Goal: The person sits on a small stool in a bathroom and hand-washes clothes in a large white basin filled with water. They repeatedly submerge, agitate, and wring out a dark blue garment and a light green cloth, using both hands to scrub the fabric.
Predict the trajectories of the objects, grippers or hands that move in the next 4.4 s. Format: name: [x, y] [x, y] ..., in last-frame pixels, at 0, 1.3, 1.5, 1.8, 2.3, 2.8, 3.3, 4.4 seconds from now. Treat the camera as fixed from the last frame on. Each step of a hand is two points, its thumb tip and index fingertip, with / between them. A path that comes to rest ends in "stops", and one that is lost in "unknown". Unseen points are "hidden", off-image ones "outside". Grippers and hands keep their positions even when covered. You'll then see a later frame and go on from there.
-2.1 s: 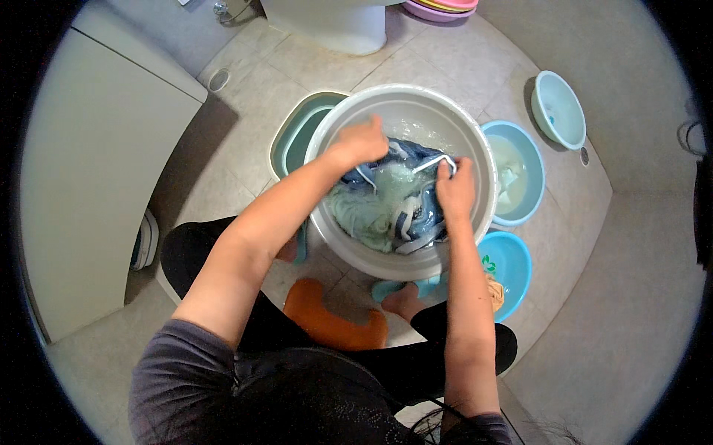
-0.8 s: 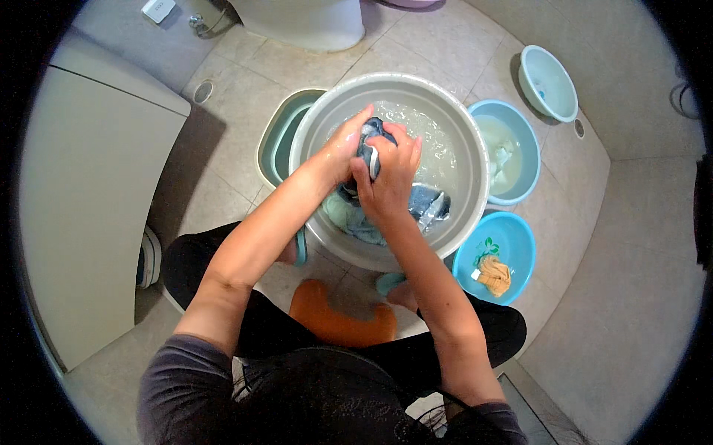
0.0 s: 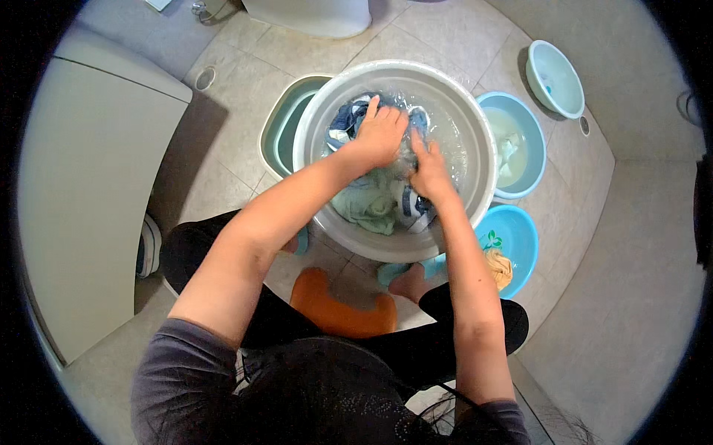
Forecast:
dark blue and white patterned garment: [384, 139] [389, 161] [376, 162] [386, 158] [381, 160] [375, 160] stops
left hand: [395, 137]/[404, 111] [393, 218]/[388, 207] [386, 219]/[387, 206] [394, 205]/[406, 182] [404, 207]/[399, 182] [406, 198]/[406, 171] [397, 203]/[404, 190] [394, 198]/[398, 189]
right hand: [413, 163]/[417, 134] [426, 111]/[422, 95] [406, 123]/[413, 105] [429, 115]/[431, 105] [409, 123]/[416, 110] [403, 141]/[421, 133] [398, 154]/[407, 139] [403, 159]/[418, 136]

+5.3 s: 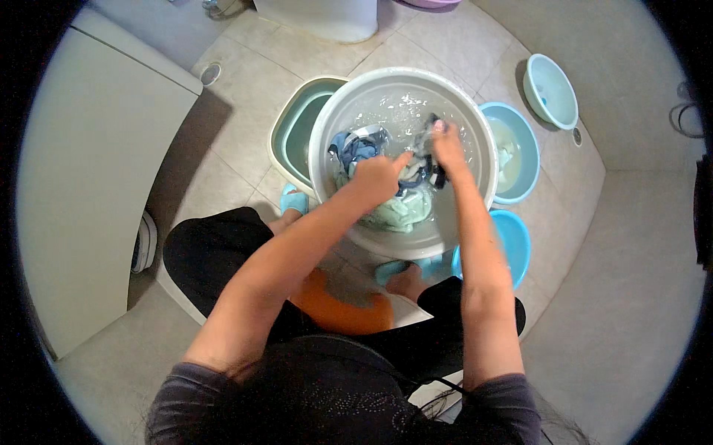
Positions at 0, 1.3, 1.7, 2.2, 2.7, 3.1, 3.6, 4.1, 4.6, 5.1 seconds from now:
dark blue and white patterned garment: [396, 156] [408, 151] [420, 153] [393, 144] [391, 154] [393, 159] [394, 150] [410, 152] [403, 166] [403, 154]
left hand: [396, 182]/[409, 160] [395, 167]/[387, 133] [429, 131]/[435, 130] [388, 110]/[405, 121] [387, 107]/[410, 115] [412, 130]/[423, 143] [405, 139]/[406, 132] [418, 114]/[427, 129] [416, 140]/[416, 141] [405, 152]/[394, 130]
right hand: [438, 121]/[450, 117] [435, 147]/[440, 126] [458, 139]/[436, 130] [387, 152]/[407, 145] [400, 153]/[404, 134] [416, 135]/[414, 134] [418, 148]/[431, 133] [459, 136]/[430, 124] [424, 119]/[434, 123] [423, 148]/[435, 130]

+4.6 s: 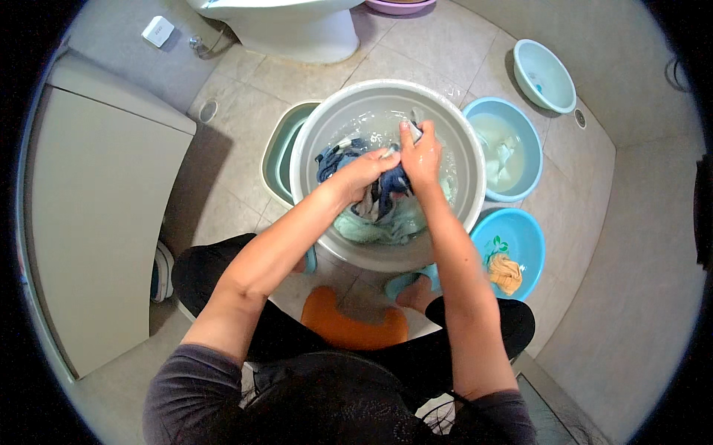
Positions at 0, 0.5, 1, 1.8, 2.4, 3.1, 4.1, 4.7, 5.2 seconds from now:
dark blue and white patterned garment: [387, 178] [389, 165] [384, 165] [387, 182] [377, 171] [368, 171] [369, 164] stops
left hand: [394, 149]/[397, 150] [389, 164]/[376, 143] [362, 132]/[377, 139] [394, 160]/[401, 159] [394, 211]/[389, 182] [399, 210]/[406, 194] [384, 203]/[382, 174] [388, 206]/[397, 194] [385, 210]/[392, 204]
right hand: [398, 127]/[411, 129] [409, 156]/[418, 137] [440, 133]/[410, 129] [401, 128]/[412, 125] [410, 124]/[420, 111] [402, 143]/[406, 137] [390, 135]/[403, 121] [389, 132]/[399, 119] [380, 147]/[387, 130]

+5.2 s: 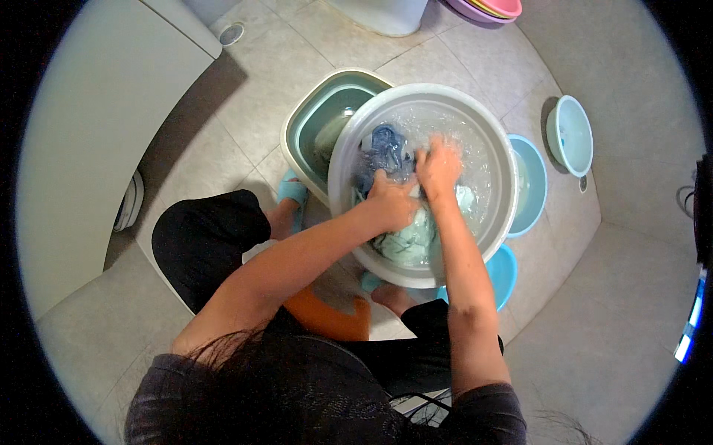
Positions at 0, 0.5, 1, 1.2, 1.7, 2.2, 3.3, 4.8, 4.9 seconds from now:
dark blue and white patterned garment: [396, 159] [396, 159] [398, 161] [403, 160] [403, 164] [430, 166] [412, 155] [419, 157] [420, 155]
left hand: [404, 214]/[409, 209] [403, 210]/[408, 205] [401, 208]/[407, 203] [408, 209]/[415, 204] [401, 211]/[407, 207] [420, 169]/[414, 153] [425, 160]/[416, 150] [409, 143]/[419, 132] [412, 139]/[415, 129]
right hand: [418, 149]/[430, 134] [412, 162]/[421, 149] [416, 175]/[424, 159] [441, 140]/[448, 132] [431, 150]/[439, 140] [450, 192]/[445, 170] [434, 164]/[438, 150] [425, 166]/[438, 149] [431, 164]/[441, 146]

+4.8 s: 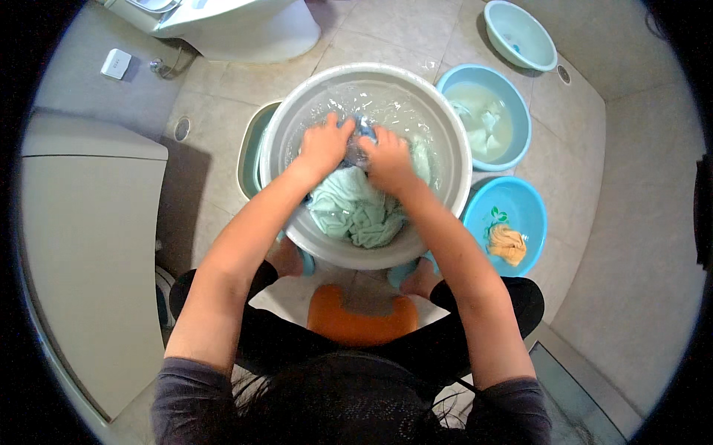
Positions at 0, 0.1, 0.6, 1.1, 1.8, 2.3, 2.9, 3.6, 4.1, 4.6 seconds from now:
dark blue and white patterned garment: [359, 142] [360, 139] [357, 144] [362, 158] [369, 137] [364, 158] [351, 156] [348, 157] [347, 155] [352, 152]
left hand: [343, 135]/[348, 121] [345, 130]/[345, 120] [323, 116]/[349, 119] [362, 127]/[362, 129] [354, 175]/[349, 143] [367, 164]/[361, 159] [374, 208]/[380, 173] [374, 203]/[375, 168] [374, 201]/[374, 165] [374, 199]/[372, 162]
right hand: [369, 147]/[370, 125] [375, 142]/[373, 121] [414, 109]/[383, 102] [377, 99]/[384, 100] [383, 82]/[393, 80] [373, 107]/[382, 96] [377, 105]/[386, 101] [376, 120]/[376, 119] [379, 112]/[374, 114] [374, 110]/[380, 112]

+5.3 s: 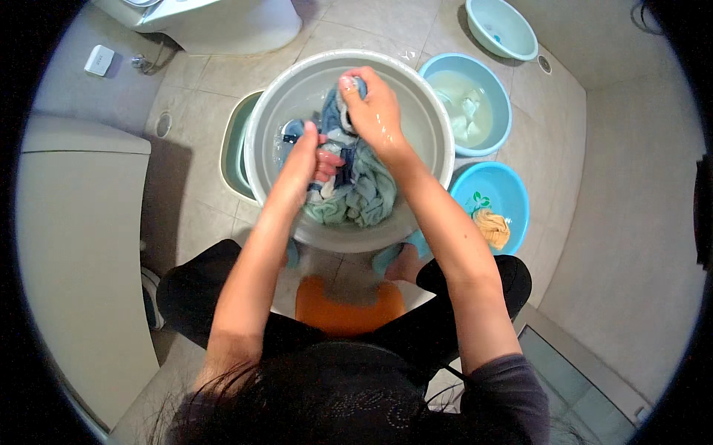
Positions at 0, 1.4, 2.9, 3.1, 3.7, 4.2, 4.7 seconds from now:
dark blue and white patterned garment: [336, 133] [346, 136] [339, 131] [349, 139] [336, 142] [322, 149] [350, 139]
left hand: [311, 123]/[324, 137] [332, 129]/[323, 111] [330, 139]/[311, 115] [328, 134]/[319, 125] [340, 135]/[345, 118] [302, 101]/[340, 112] [319, 118]/[320, 122]
right hand: [340, 84]/[346, 80] [368, 119]/[372, 95] [366, 114]/[377, 86] [372, 122]/[376, 95] [338, 102]/[353, 104] [298, 169]/[310, 146] [384, 83]/[377, 94]

